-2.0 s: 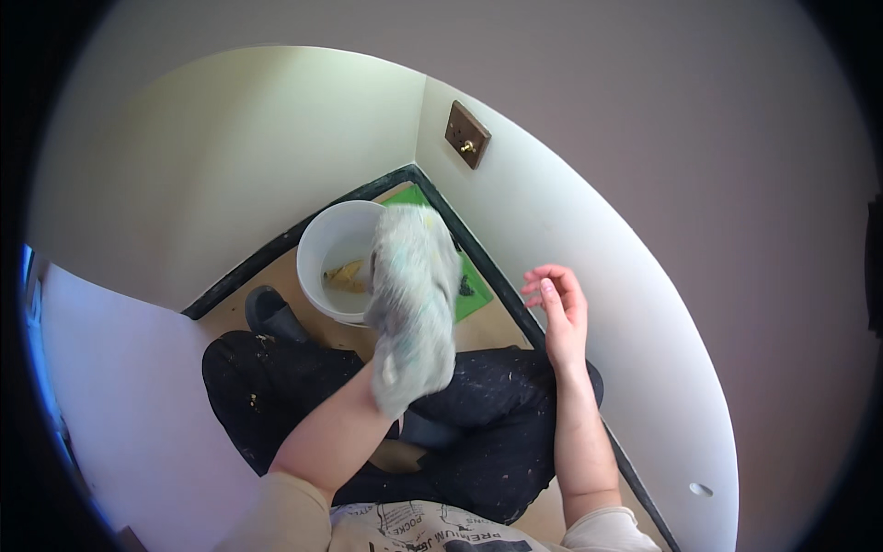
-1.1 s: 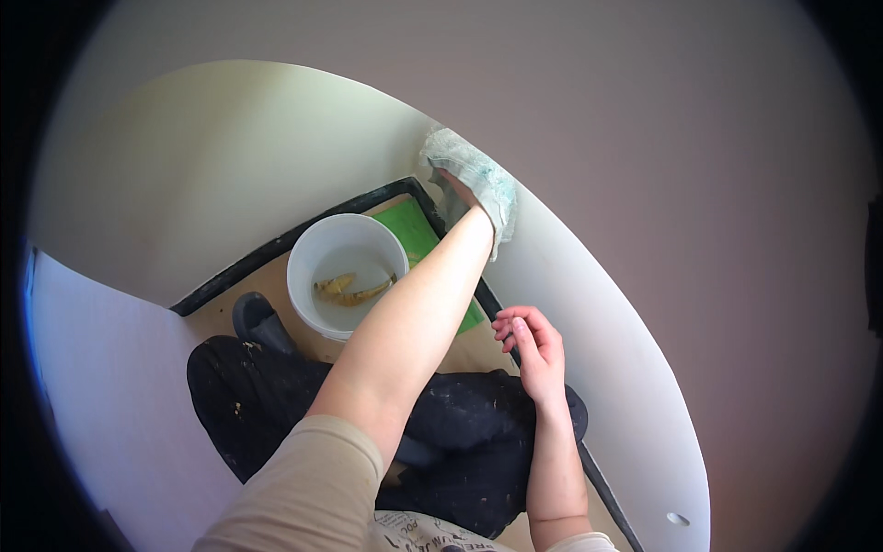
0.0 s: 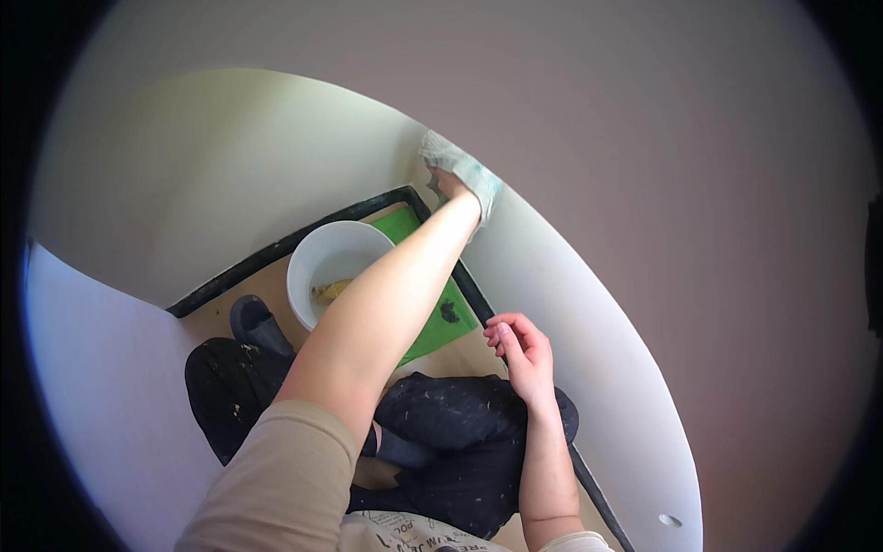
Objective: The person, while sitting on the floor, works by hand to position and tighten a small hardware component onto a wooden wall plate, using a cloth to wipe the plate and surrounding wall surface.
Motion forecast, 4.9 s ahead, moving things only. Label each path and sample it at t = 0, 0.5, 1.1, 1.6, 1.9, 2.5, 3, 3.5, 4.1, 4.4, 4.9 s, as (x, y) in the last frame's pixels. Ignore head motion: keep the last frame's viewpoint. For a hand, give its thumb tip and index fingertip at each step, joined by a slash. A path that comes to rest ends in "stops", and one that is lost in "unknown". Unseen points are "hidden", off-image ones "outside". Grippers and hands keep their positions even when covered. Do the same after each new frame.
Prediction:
grey-green cleaning cloth: (465, 171) (489, 205) (476, 228) (470, 205) (466, 206) (474, 212) (482, 217) (472, 219) (472, 218) (461, 225) (461, 222)
left hand: (485, 164)/(469, 142) (500, 175)/(484, 162) (487, 226)/(479, 212) (486, 181)/(477, 158) (491, 181)/(480, 168) (496, 187)/(495, 163) (496, 204)/(497, 182) (491, 184)/(491, 162) (488, 185)/(488, 160) (483, 196)/(477, 170) (476, 214)/(463, 185)
right hand: (502, 325)/(492, 323) (506, 323)/(498, 322) (507, 326)/(500, 326) (498, 327)/(491, 328) (497, 327)/(490, 328) (490, 328)/(485, 328) (489, 330)/(486, 329) (483, 332)/(481, 331) (483, 334)/(482, 332) (479, 336)/(478, 333) (475, 335)/(475, 332)

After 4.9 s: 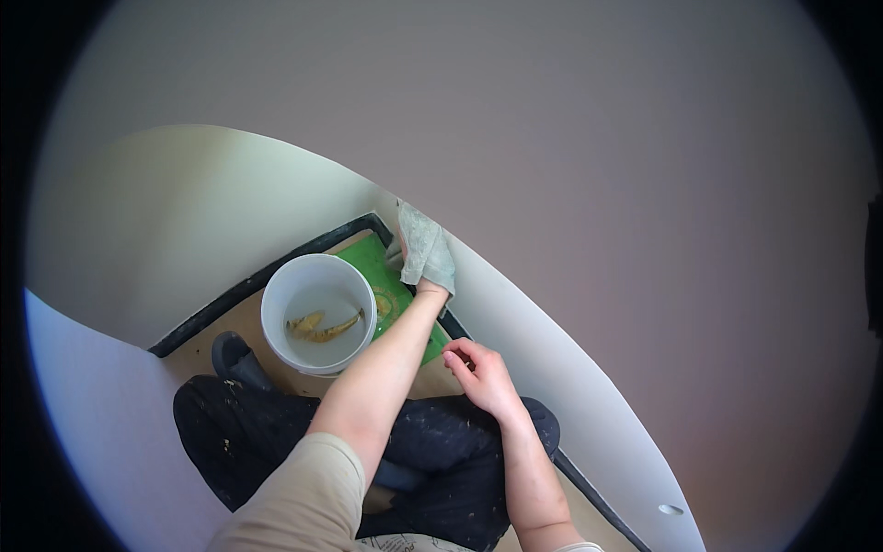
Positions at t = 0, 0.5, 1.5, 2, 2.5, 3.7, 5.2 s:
grey-green cleaning cloth: (425, 250) (461, 266) (461, 253) (439, 254) (418, 239) (417, 227) (449, 230)
left hand: (439, 240)/(424, 215) (474, 269)/(471, 255) (459, 253)/(455, 245) (447, 258)/(438, 237) (436, 251)/(429, 232) (435, 229)/(430, 190) (466, 222)/(449, 182)
right hand: (446, 355)/(446, 353) (456, 364)/(451, 357) (456, 372)/(444, 363) (457, 373)/(446, 365) (445, 378)/(432, 370) (455, 380)/(441, 370) (453, 381)/(439, 370)

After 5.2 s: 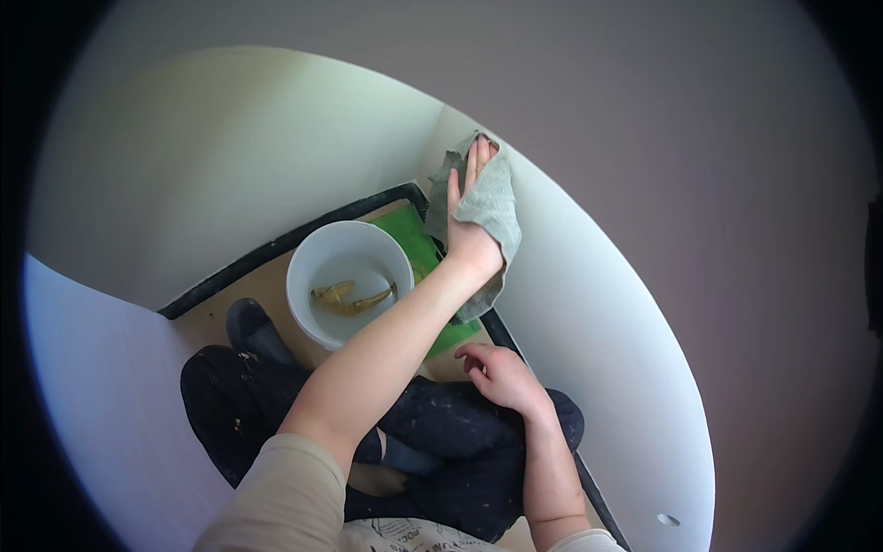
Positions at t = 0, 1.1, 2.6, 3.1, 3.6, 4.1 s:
grey-green cleaning cloth: (487, 207) (490, 249) (447, 214) (448, 213) (449, 216) (453, 225)
left hand: (506, 200)/(491, 156) (506, 226)/(492, 205) (464, 204)/(462, 190) (462, 200)/(460, 196) (462, 189)/(457, 190) (463, 190)/(463, 186)

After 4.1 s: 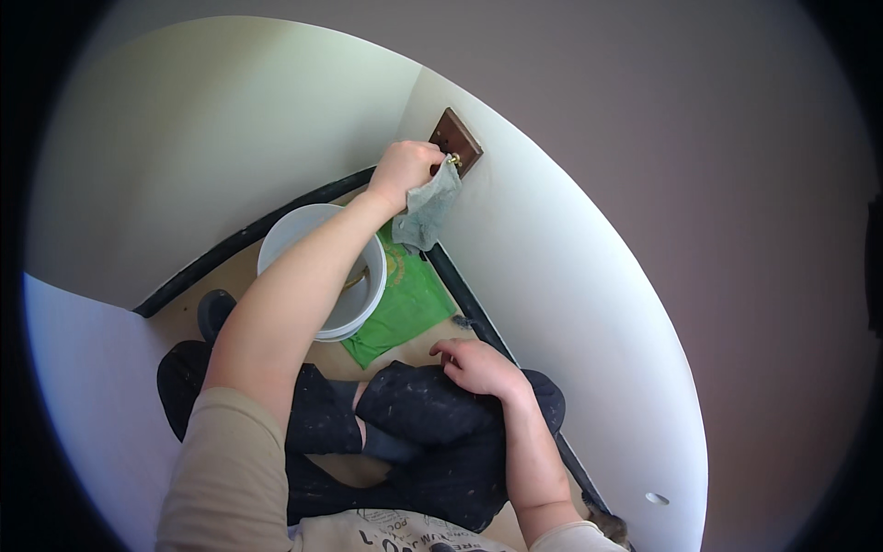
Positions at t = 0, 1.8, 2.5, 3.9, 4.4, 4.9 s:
grey-green cleaning cloth: (429, 204) (424, 219) (426, 171) hidden (463, 253) (436, 252)
left hand: (440, 169)/(440, 165) (460, 204)/(449, 186) (449, 194)/(452, 145) (474, 167)/(480, 165) (457, 234)/(457, 230) (436, 175)/(417, 131)
right hand: (449, 364)/(434, 353) (453, 365)/(436, 353) (455, 365)/(439, 351) (449, 365)/(434, 354) (466, 324)/(491, 278) (472, 234)/(489, 217)

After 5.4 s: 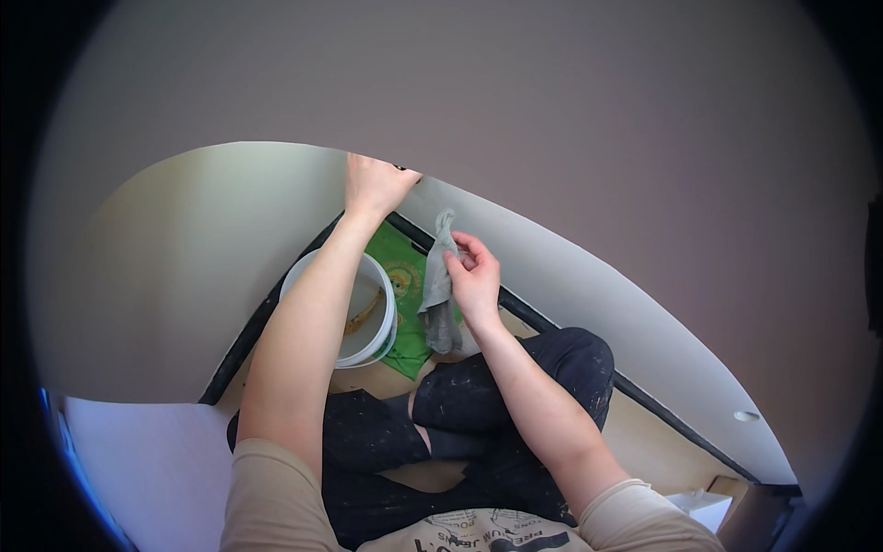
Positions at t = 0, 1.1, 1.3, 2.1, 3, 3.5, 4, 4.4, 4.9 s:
grey-green cleaning cloth: (439, 283) (408, 203) (427, 245) (399, 174) (408, 174) (411, 186) (410, 192) (407, 176) (403, 197)
left hand: (421, 160)/(405, 144) (374, 319)/(373, 310) (384, 314)/(380, 305) (396, 338)/(387, 333) (403, 342)/(393, 340) (404, 337)/(397, 334) (404, 340)/(394, 338) (410, 342)/(400, 340) (401, 336)/(391, 335)
right hand: (446, 256)/(450, 238) (428, 191)/(432, 171) (433, 199)/(431, 197) (401, 132)/(407, 134) (400, 121)/(404, 126) (402, 137)/(409, 139) (398, 148)/(404, 151) (405, 133)/(407, 139) (399, 144)/(403, 148)

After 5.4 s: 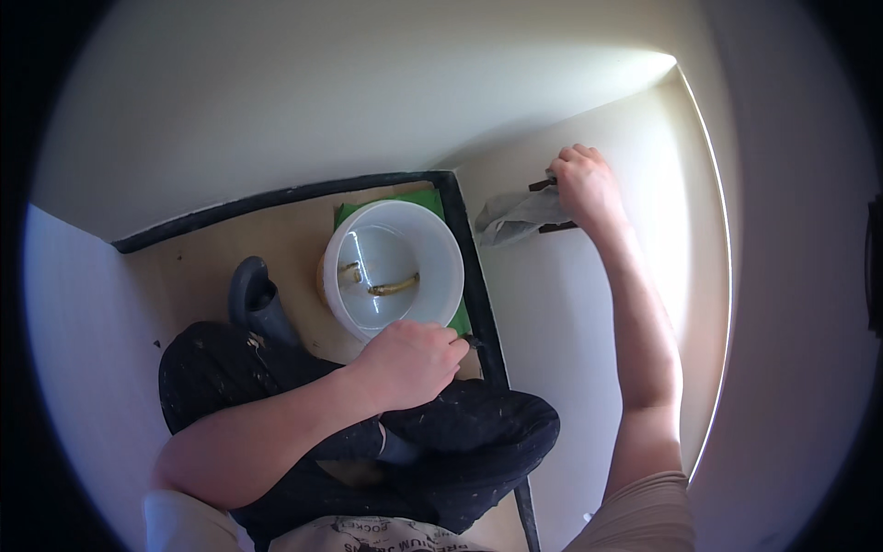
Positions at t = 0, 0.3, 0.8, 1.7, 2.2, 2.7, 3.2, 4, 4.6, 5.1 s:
grey-green cleaning cloth: (521, 214) (520, 207) (494, 226) (542, 276) (528, 389) (508, 402) (502, 220) (511, 209) (519, 215) (476, 196)
left hand: (451, 370)/(444, 363) (447, 370)/(442, 363) (444, 364)/(442, 355) (465, 349)/(471, 317) (509, 416)/(491, 401) (508, 408)/(501, 396) (530, 235)/(531, 218) (540, 218)/(543, 203) (555, 217)/(553, 203) (496, 207)/(498, 184)
right hand: (563, 181)/(559, 184) (562, 179)/(560, 183) (519, 196)/(520, 198) (580, 274)/(580, 261) (549, 368)/(559, 372) (576, 363)/(581, 361) (525, 334)/(524, 328) (518, 347)/(517, 342) stops

